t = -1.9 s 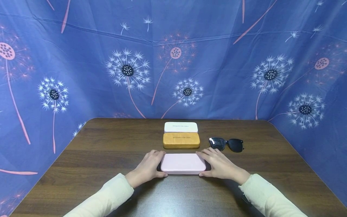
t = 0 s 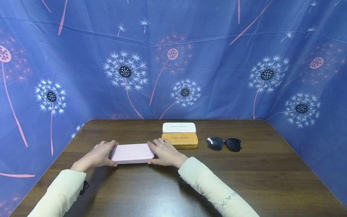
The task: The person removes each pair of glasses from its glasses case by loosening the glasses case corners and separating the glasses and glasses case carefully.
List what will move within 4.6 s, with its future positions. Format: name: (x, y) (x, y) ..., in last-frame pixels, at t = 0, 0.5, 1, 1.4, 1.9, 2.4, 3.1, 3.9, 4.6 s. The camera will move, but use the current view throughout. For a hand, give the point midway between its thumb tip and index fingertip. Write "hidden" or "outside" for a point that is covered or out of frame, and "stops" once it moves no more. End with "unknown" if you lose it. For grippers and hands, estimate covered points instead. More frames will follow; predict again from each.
pink glasses case: (133, 153) (128, 148) stops
left hand: (119, 157) (115, 152) (114, 151) (114, 151) (115, 151) (128, 146) (153, 146) (165, 144) (168, 142)
right hand: (150, 154) (145, 149) (143, 148) (143, 148) (144, 147) (157, 140) (185, 137) (195, 140) (195, 141)

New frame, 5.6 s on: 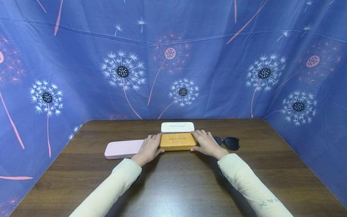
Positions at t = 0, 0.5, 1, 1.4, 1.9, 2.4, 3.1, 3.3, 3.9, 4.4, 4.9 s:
yellow glasses case: (178, 142) (179, 148) (181, 155) (182, 158) stops
left hand: (166, 143) (165, 149) (167, 157) (167, 159) (168, 161) stops
right hand: (194, 142) (196, 148) (198, 156) (199, 159) (200, 161) (199, 160) (198, 161) (198, 161) stops

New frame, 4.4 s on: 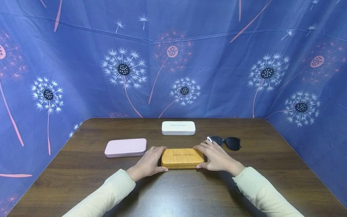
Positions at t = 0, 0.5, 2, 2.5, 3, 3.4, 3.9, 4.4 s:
right hand: (199, 159) (198, 158) (198, 146) (198, 142) (195, 142) (190, 149) (186, 159) (184, 162)

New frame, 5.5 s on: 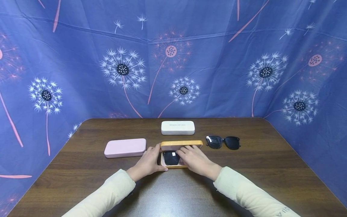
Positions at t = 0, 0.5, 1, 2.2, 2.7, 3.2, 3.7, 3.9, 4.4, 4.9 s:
black sunglasses: (176, 158) (176, 157) (175, 157) (176, 157) (176, 157) (182, 156) (191, 157) (194, 157) (208, 155) (220, 155)
right hand: (182, 158) (182, 158) (182, 158) (183, 158) (184, 157) (188, 155) (197, 155) (201, 155) (214, 152) (225, 151)

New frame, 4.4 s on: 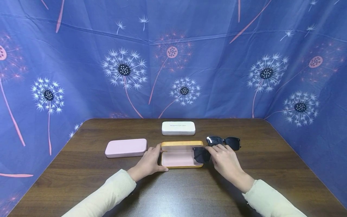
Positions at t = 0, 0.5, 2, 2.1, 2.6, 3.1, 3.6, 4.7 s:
black sunglasses: (208, 154) (219, 154) (226, 156) (225, 156) (238, 157) stops
right hand: (214, 152) (226, 152) (233, 154) (233, 154) (227, 151) (210, 145) (201, 142) (197, 143)

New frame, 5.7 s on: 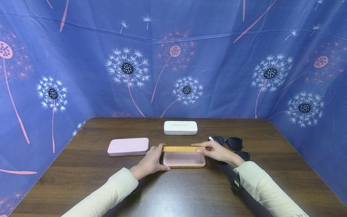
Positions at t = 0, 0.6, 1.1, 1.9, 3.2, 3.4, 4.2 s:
yellow glasses case: (184, 157) (184, 157) (184, 157) (184, 157) (184, 157) (183, 157) (170, 159)
left hand: (171, 158) (171, 158) (171, 158) (171, 159) (172, 159) (170, 159) (158, 162)
right hand: (198, 149) (198, 153) (198, 160) (199, 159) (199, 160) (198, 160) (186, 161)

